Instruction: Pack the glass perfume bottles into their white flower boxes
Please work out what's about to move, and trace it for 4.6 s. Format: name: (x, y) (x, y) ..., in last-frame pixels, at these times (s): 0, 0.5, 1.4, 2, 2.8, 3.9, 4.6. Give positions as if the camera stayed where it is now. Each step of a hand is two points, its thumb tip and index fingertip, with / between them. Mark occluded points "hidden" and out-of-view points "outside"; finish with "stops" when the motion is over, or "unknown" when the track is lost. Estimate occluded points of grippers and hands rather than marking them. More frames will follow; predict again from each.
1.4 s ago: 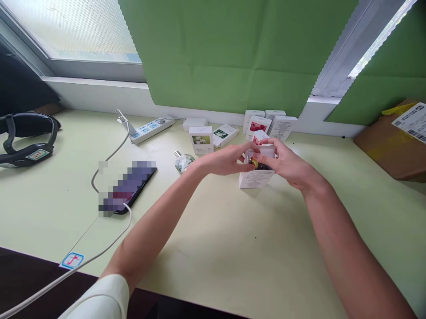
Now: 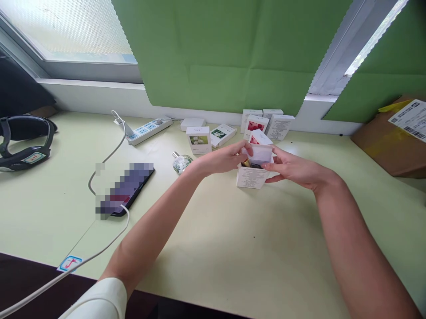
left hand: (251, 155)/(253, 159) (255, 160)/(261, 159) (257, 164)/(264, 156) (244, 155)/(255, 146) (247, 163)/(254, 157) (246, 169)/(257, 161) (247, 166)/(259, 162)
right hand: (260, 164)/(254, 148) (261, 167)/(253, 145) (261, 167)/(254, 144) (271, 158)/(257, 149) (264, 154)/(257, 154) (261, 164)/(250, 157) (260, 165)/(250, 157)

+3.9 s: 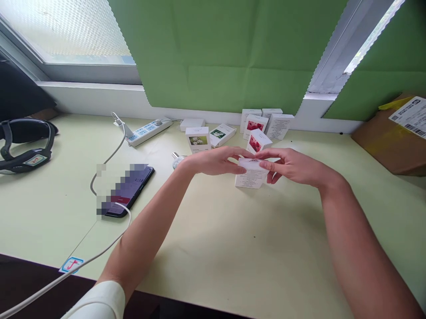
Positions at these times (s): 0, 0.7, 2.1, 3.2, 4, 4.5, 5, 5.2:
left hand: (245, 169)/(256, 161) (246, 166)/(258, 162) (259, 168)/(264, 161) (257, 169)/(264, 164) (255, 166)/(261, 157) (252, 167)/(256, 160) (239, 144)/(236, 149) (248, 164)/(255, 151)
right hand: (260, 163)/(249, 157) (259, 165)/(249, 157) (260, 161)/(249, 155) (260, 167)/(249, 154) (257, 164)/(250, 155) (255, 165)/(249, 157) (296, 152)/(290, 148) (288, 144)/(289, 139)

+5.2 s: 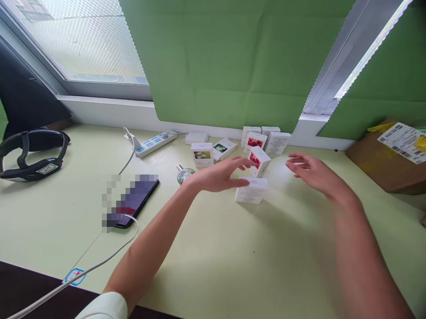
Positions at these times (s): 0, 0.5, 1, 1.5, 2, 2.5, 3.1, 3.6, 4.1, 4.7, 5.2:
white perfume box with printed text: (251, 191) (250, 189) (231, 161) stops
white box with red flower picture: (259, 161) (259, 160) (287, 161) (307, 164) stops
white box with white gardenia on dark green picture: (224, 149) (224, 149) (224, 149) (224, 149) (226, 145) (241, 161) (269, 191) (264, 196) (272, 202) (270, 197) (267, 198)
left hand: (249, 182)/(255, 169) (251, 186)/(262, 169) (231, 161)/(232, 149) (228, 145)/(226, 135) (232, 145)/(227, 139) unknown
right hand: (286, 163)/(287, 157) (261, 163)/(269, 150) (295, 157)/(306, 144) (316, 166)/(330, 151) (258, 168)/(258, 151) (265, 163)/(265, 147) (282, 191)/(270, 174) (285, 207)/(265, 170) (284, 197)/(273, 179) stops

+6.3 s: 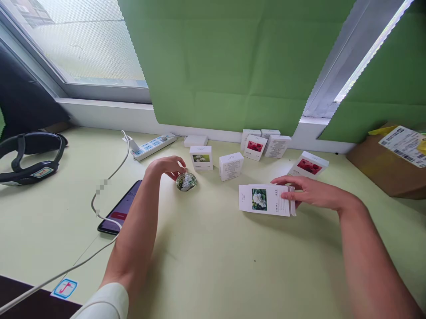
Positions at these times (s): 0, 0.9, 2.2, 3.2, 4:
white box with white gardenia on dark green picture: (266, 199) (267, 200) (267, 196) (265, 196) (260, 190)
round glass perfume bottle with silver top: (186, 181) (192, 188) (189, 189) stops
left hand: (188, 174)/(185, 168) (193, 176)/(194, 172) (260, 217)/(266, 185) (260, 219)/(270, 176) (258, 212)/(269, 171)
right hand: (281, 192)/(272, 184) (280, 195)/(272, 188) (284, 187)/(270, 175) (279, 184)/(265, 175) (282, 183)/(266, 167)

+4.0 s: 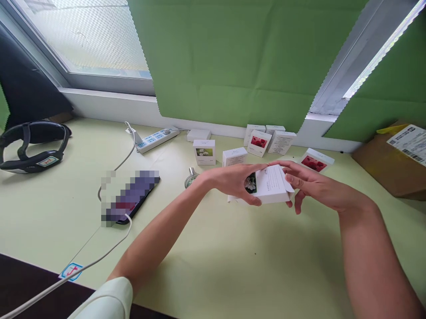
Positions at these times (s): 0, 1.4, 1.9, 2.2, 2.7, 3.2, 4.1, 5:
white box with white gardenia on dark green picture: (264, 185) (262, 190) (265, 183) (264, 181) (271, 185) (273, 200) (263, 196) (267, 208)
left hand: (261, 206)/(273, 167) (261, 209)/(271, 173) (258, 201)/(271, 165) (257, 197)/(270, 163) (266, 203)/(285, 163) (263, 215)/(296, 182) (192, 134)/(195, 125) (191, 135)/(183, 128)
right hand: (286, 178)/(270, 163) (290, 192)/(279, 184) (284, 183)/(273, 162) (283, 180)/(273, 159) (287, 187)/(271, 162) (294, 196)/(262, 173) (266, 201)/(263, 176) (274, 199)/(264, 179)

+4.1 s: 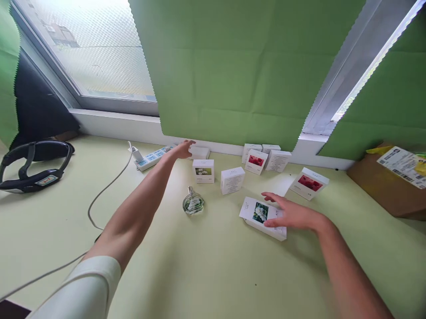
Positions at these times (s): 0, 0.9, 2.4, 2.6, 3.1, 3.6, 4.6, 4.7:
white box with white gardenia on dark green picture: (263, 217) (267, 233) (267, 233) (267, 233) (267, 233) (268, 235) stops
plain white inner box: (200, 152) (197, 152) (278, 188) (278, 189) (277, 196) (280, 184) (272, 185) (268, 185)
left hand: (193, 153)/(196, 144) (192, 153)/(184, 146) (253, 185)/(255, 177) (266, 198)/(262, 189) (267, 203)/(265, 201) (261, 222)/(256, 212) (265, 225)/(250, 218) (265, 226)/(250, 221)
right hand: (266, 223)/(262, 195) (274, 221)/(263, 198) (282, 192)/(280, 173) (285, 195)/(281, 174) (279, 195)/(275, 176) (289, 185)/(284, 172) (279, 187)/(276, 177) (276, 187)/(272, 178)

